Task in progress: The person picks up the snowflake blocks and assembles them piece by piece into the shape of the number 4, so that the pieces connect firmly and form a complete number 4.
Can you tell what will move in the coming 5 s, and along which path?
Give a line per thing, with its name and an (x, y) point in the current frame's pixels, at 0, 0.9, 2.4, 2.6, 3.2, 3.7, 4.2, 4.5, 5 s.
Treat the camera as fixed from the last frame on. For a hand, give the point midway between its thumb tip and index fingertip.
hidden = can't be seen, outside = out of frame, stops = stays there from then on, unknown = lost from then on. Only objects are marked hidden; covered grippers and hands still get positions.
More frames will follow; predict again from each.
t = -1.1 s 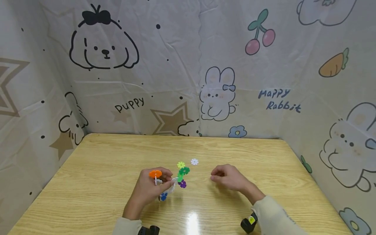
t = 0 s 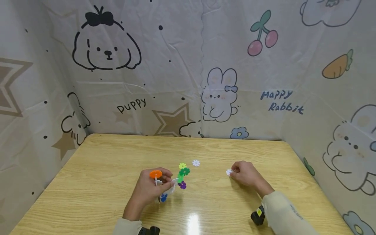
white snowflake block: (229, 172) (229, 174) (202, 182) (198, 184) (194, 185) (194, 185) (193, 188) stops
right hand: (230, 171) (229, 173) (201, 183) (197, 185) (192, 186) (192, 186) (191, 188) stops

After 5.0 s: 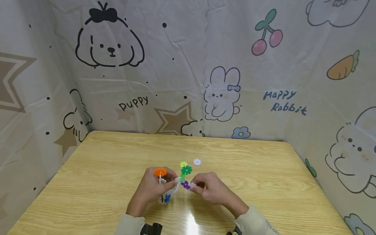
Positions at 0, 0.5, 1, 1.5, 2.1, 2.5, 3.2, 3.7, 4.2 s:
multicolored snowflake block assembly: (174, 184) (177, 185) (180, 188) (180, 187) (184, 173) (181, 168) (172, 171) (170, 174) (169, 174)
white snowflake block: (192, 186) (194, 192) (196, 198) (196, 198) (196, 187) (193, 184) (182, 189) (178, 191) (175, 191)
left hand: (177, 179) (180, 178) (185, 180) (185, 176) (170, 173) (176, 178) (180, 174) (176, 176) (173, 177)
right hand: (190, 187) (187, 178) (188, 186) (188, 185) (194, 175) (194, 169) (184, 175) (181, 177) (179, 178)

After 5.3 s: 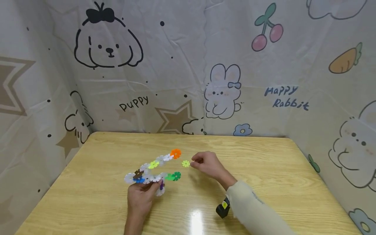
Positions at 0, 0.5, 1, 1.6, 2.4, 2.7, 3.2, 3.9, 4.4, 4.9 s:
multicolored snowflake block assembly: (154, 172) (151, 172) (151, 172) (155, 172) (164, 169) (166, 169) (169, 168) (171, 169) stops
white snowflake block: (160, 191) (158, 191) (158, 191) (161, 191) (169, 190) (171, 189) (174, 189) (176, 189) stops
left hand: (161, 177) (159, 177) (159, 177) (161, 177) (170, 176) (172, 175) (175, 175) stops
right hand: (191, 161) (187, 160) (187, 164) (189, 166) (195, 167) (191, 168) (186, 168) stops

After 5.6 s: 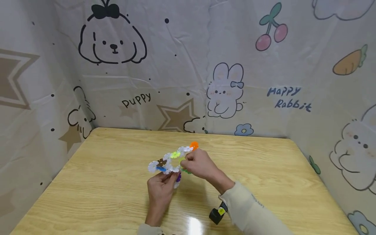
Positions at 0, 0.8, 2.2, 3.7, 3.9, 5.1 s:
multicolored snowflake block assembly: (172, 163) (163, 162) (162, 164) (164, 165) (165, 165) (169, 165)
white snowflake block: (177, 184) (167, 184) (167, 185) (168, 185) (169, 186) (175, 187)
yellow-green snowflake block: (182, 163) (173, 161) (172, 164) (173, 165) (174, 165) (180, 165)
white snowflake block: hidden hidden (199, 159) (198, 161) (197, 161) (186, 157)
left hand: (177, 169) (169, 169) (168, 171) (169, 171) (170, 171) (176, 172)
right hand: (186, 165) (195, 160) (202, 156) (197, 160) (195, 161) (188, 157)

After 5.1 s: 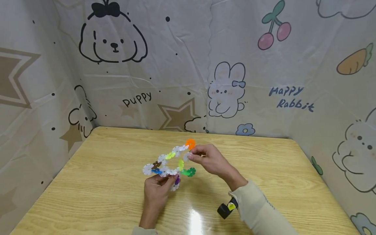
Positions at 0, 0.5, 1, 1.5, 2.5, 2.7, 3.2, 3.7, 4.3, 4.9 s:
multicolored snowflake block assembly: (170, 164) (170, 164) (172, 164) (171, 164) (172, 164) (173, 162) (180, 162) (186, 163) (191, 169) (192, 175)
white snowflake block: (175, 187) (176, 187) (177, 187) (175, 188) (177, 187) (178, 184) (183, 181) (191, 180) (200, 188) (202, 197)
yellow-green snowflake block: (181, 164) (183, 165) (183, 166) (182, 166) (183, 164) (184, 162) (192, 162) (197, 163) (202, 169) (200, 173)
white snowflake block: (187, 157) (185, 156) (184, 157) (183, 157) (184, 155) (185, 154) (194, 154) (197, 155) (201, 159) (199, 166)
left hand: (177, 172) (178, 172) (178, 172) (177, 172) (179, 171) (179, 169) (185, 168) (181, 166) (183, 172) (183, 176)
right hand: (189, 157) (187, 157) (187, 158) (185, 159) (190, 166) (192, 167) (200, 166) (206, 165) (213, 170) (212, 177)

